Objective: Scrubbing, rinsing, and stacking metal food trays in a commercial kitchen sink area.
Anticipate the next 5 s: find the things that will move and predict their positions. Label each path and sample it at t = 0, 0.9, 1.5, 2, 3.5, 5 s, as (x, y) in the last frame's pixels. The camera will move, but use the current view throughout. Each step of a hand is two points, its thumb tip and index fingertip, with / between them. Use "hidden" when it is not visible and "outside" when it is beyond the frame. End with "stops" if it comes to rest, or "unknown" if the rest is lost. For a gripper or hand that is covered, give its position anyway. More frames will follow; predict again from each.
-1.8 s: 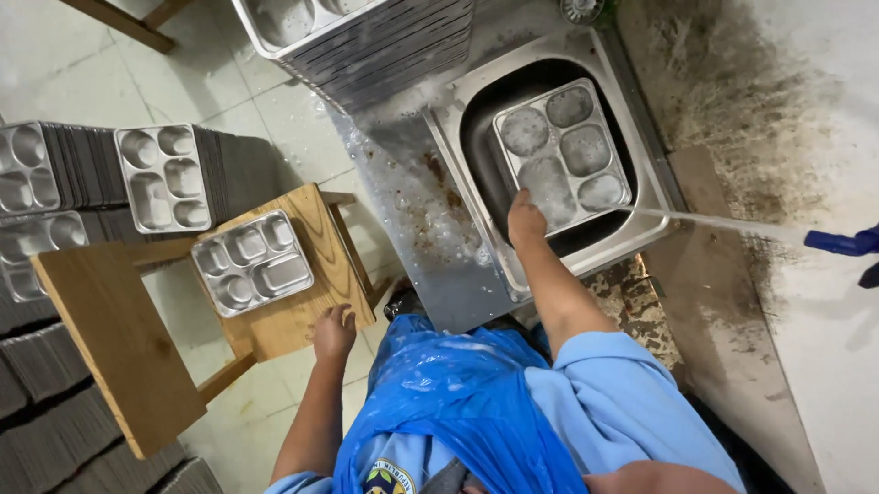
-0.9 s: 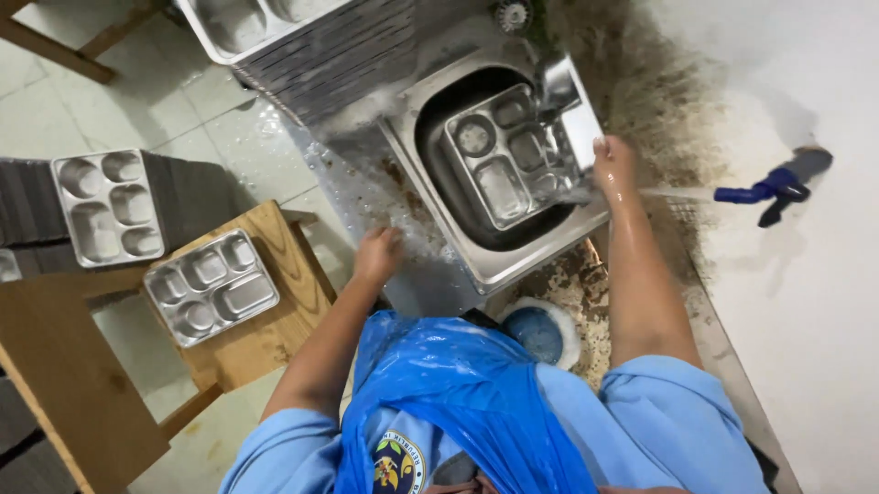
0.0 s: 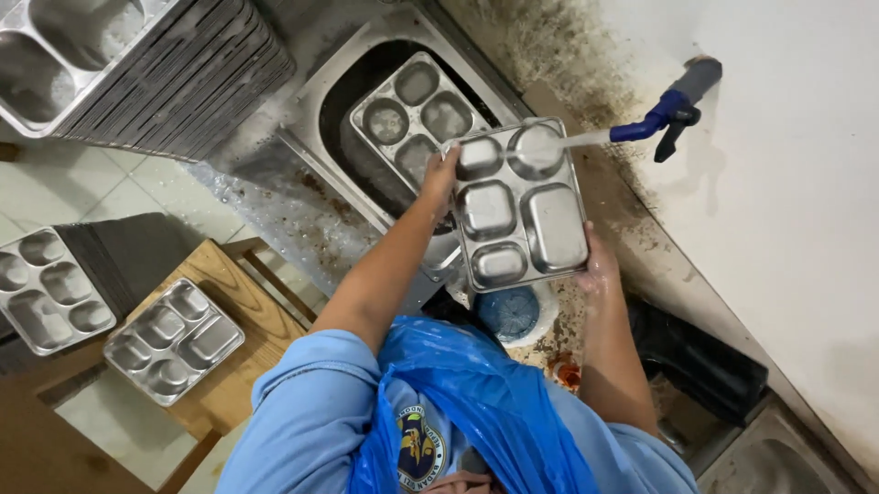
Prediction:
steel five-compartment food tray: (516, 203) (515, 176) (481, 111) (430, 113) (519, 168) (153, 332)
left hand: (460, 142)/(443, 156) (452, 136)/(452, 141) (383, 129)/(409, 117) (330, 168)/(360, 148) (458, 179)/(439, 166) (131, 414)/(96, 398)
right hand: (581, 218)/(569, 227) (547, 147)/(532, 139) (539, 154)/(529, 152) (548, 125)/(537, 123) (583, 209)/(600, 191) (510, 148)/(510, 144)

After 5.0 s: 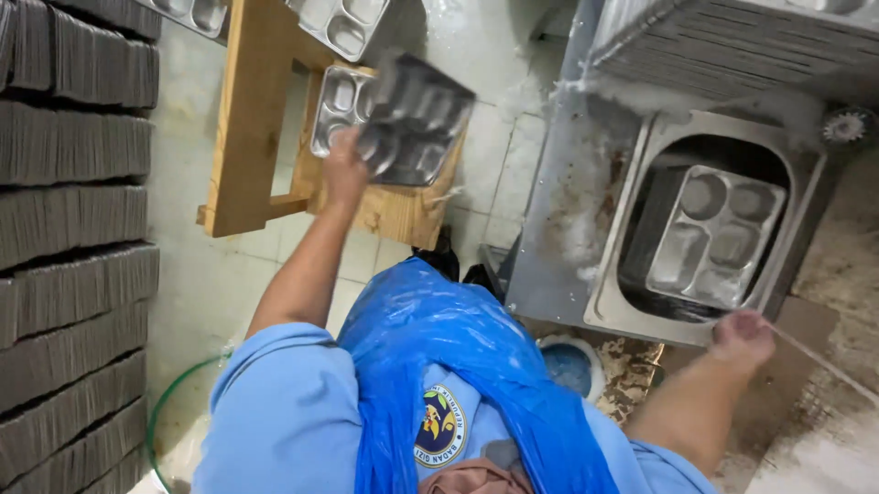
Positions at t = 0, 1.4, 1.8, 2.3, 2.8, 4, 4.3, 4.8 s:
steel five-compartment food tray: (413, 121) (372, 127) stops
steel five-compartment food tray: (714, 236) (714, 236) (697, 233) (781, 257) (802, 326) (868, 377) (806, 341) (808, 321)
left hand: (356, 159)/(365, 126) (416, 251)/(405, 238) (424, 253)/(417, 240) (466, 230)/(462, 215) (661, 264)/(666, 248) (829, 318)/(808, 317) (759, 275)/(741, 279) (788, 263)/(748, 259)
right hand: (762, 323)/(767, 321) (715, 274)/(716, 303) (667, 298)/(671, 304) (787, 308)/(802, 330) (788, 375)/(816, 394) outside outside outside

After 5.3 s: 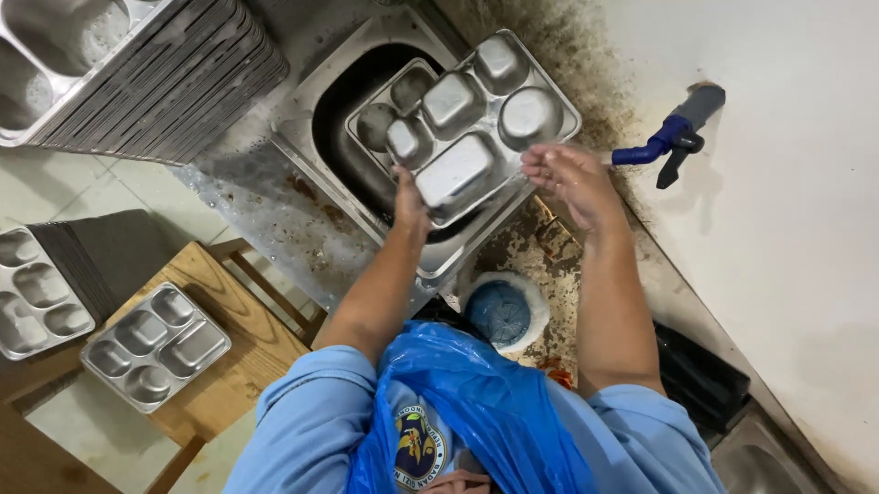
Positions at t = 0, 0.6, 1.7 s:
steel five-compartment food tray: (481, 128) (490, 175) (484, 185)
left hand: (397, 155)/(420, 160) (418, 183)/(432, 185) (402, 217)/(390, 196)
right hand: (549, 154)/(532, 150) (565, 137)/(551, 128) (533, 214)/(547, 199)

